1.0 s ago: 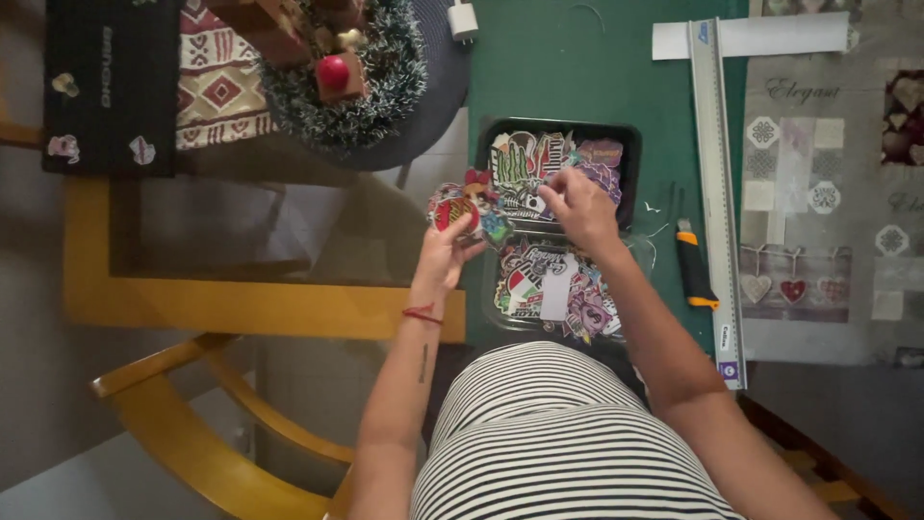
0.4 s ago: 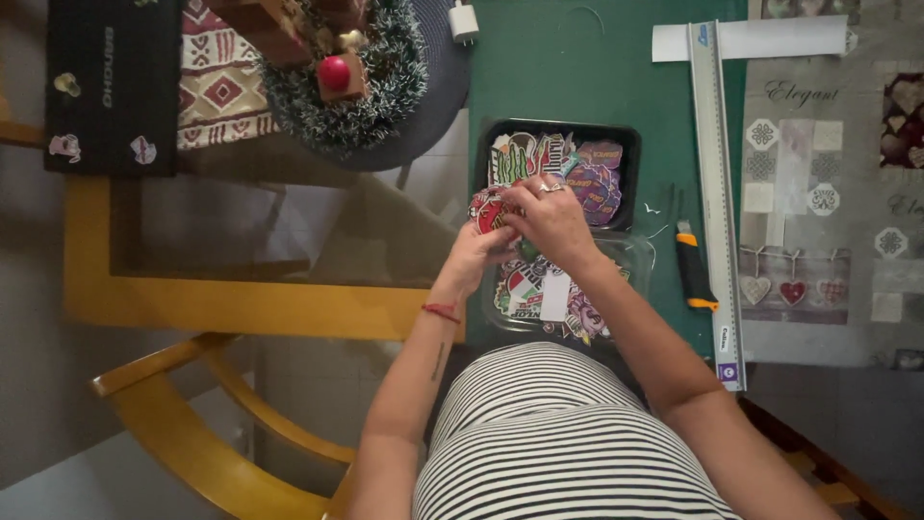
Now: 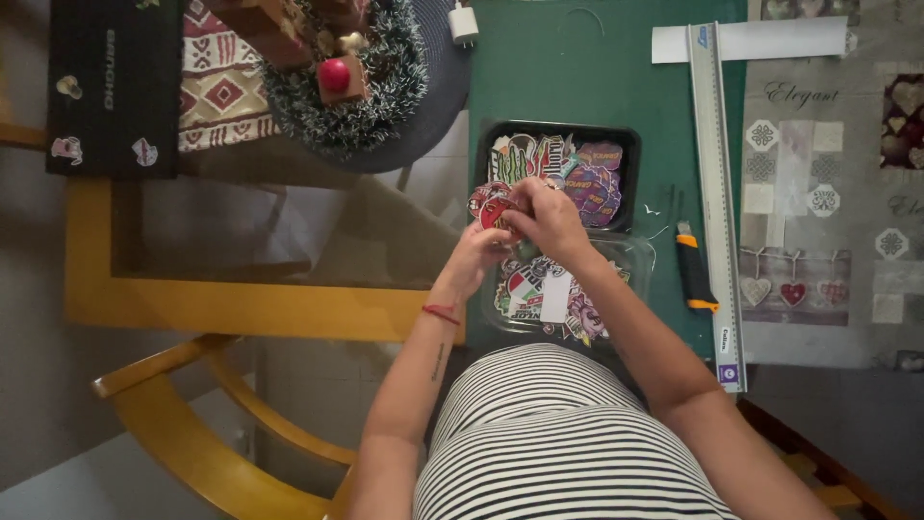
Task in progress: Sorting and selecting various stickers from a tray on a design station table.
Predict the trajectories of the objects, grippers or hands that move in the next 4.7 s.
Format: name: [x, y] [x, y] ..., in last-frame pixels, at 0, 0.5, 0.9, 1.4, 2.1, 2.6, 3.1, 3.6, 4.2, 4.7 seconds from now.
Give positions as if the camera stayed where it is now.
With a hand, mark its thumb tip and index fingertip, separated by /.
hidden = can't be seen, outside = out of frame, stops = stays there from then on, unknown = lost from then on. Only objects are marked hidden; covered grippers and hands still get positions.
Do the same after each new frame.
bunch of colorful stickers: [491, 208] [487, 217] [455, 219] [451, 218] [471, 212] [479, 205] [456, 211] [457, 210] [461, 211] [465, 211]
round red sticker with yellow lettering: [495, 214] [508, 202] [531, 178] [520, 151] [511, 181] stops
white sticker: hidden [481, 218] [451, 227] [447, 225] [476, 222] [496, 208] [539, 186] [532, 201] [529, 203] [521, 206]
left hand: [514, 232]/[512, 219] [500, 207]/[502, 212] [456, 216]/[458, 216] [449, 214]/[451, 214] [485, 212]/[478, 208] [464, 193]/[491, 195] [459, 211]/[457, 205] [460, 212]/[457, 209] stops
right hand: [503, 221]/[511, 199] [514, 196]/[509, 196] [533, 174]/[529, 166] [529, 155]/[523, 145] [494, 211]/[499, 192] [498, 222]/[505, 207] [545, 194]/[540, 174] [541, 202]/[530, 184] [538, 215]/[535, 193] [522, 188]/[520, 180]

